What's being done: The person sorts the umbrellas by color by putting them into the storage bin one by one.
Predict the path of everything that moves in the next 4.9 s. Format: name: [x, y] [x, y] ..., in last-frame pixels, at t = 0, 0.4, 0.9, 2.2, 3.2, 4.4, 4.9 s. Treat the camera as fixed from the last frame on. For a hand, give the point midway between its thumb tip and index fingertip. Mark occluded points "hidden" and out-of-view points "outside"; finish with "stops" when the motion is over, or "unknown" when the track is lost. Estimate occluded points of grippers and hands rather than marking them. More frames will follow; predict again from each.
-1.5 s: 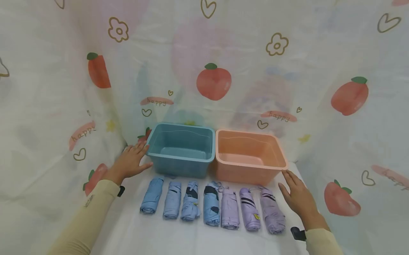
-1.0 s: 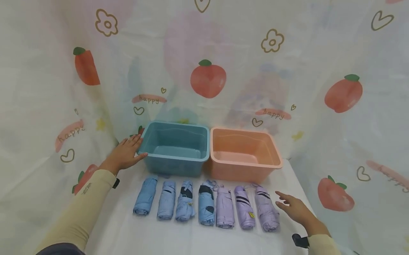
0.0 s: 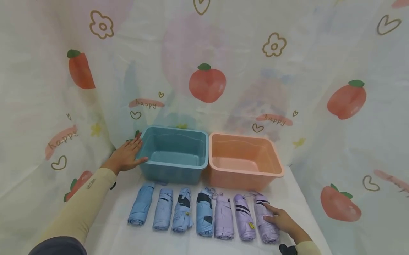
purple folded umbrella with black stripes: [266, 220] [266, 220] [277, 217] [266, 157] [234, 158] hidden [225, 165]
right hand: [270, 209] [268, 211] [277, 208] [266, 152] [237, 156] unknown

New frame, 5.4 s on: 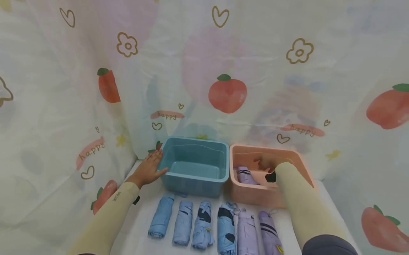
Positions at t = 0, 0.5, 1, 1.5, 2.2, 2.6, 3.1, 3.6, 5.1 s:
purple striped umbrella with yellow patch: [271, 235] [271, 235] [271, 235] [271, 235] [273, 240] [269, 239] [281, 236] [293, 221] [277, 168]
right hand: [265, 162] [277, 165] [291, 181] [290, 209] [279, 230] [270, 230] [281, 231] [291, 216] [276, 163]

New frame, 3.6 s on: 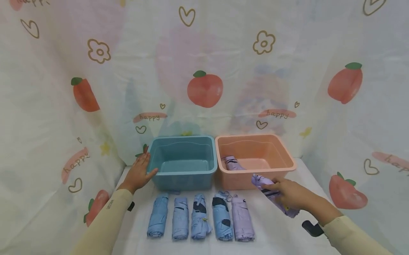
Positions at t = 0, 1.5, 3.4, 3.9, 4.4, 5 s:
purple striped umbrella with yellow patch: [275, 196] [258, 152] hidden [250, 165] stops
right hand: [274, 192] [258, 149] unknown

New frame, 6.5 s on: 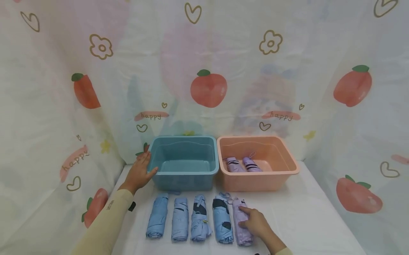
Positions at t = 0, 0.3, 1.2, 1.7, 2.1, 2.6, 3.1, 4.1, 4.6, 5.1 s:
pale lilac folded umbrella: [243, 222] [252, 217] [276, 179] [280, 157] [272, 153] [272, 157] [268, 160] [259, 165] stops
right hand: [246, 214] [255, 210] [279, 174] [282, 153] [274, 149] [275, 155] [274, 158] [267, 161] stops

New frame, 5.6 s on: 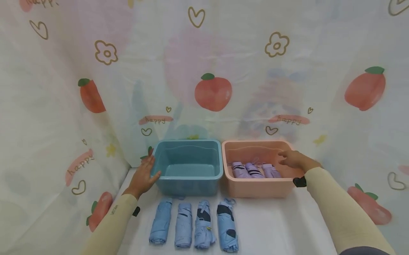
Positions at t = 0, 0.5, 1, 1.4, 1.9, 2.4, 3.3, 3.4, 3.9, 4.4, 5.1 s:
plain blue folded umbrella: [161, 222] [161, 222] [161, 222] [161, 222] [161, 222] [161, 222] [165, 223] [165, 223] [164, 212] [174, 171] [182, 157]
left hand: [165, 164] [166, 165] [167, 165] [165, 166] [158, 186] [169, 214] [179, 214] [179, 215] [178, 207] [188, 171] [196, 158]
right hand: [284, 158] [298, 159] stops

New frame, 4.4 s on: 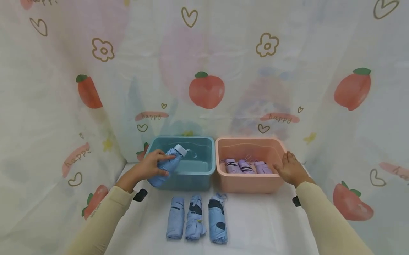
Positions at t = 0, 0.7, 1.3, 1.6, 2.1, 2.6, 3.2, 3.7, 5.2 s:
plain blue folded umbrella: [167, 166] [176, 153] [183, 154] [190, 161] [198, 165] stops
left hand: [180, 166] [188, 153] [197, 155] [203, 160] [207, 165] [206, 168] [207, 170] [207, 158] [173, 186]

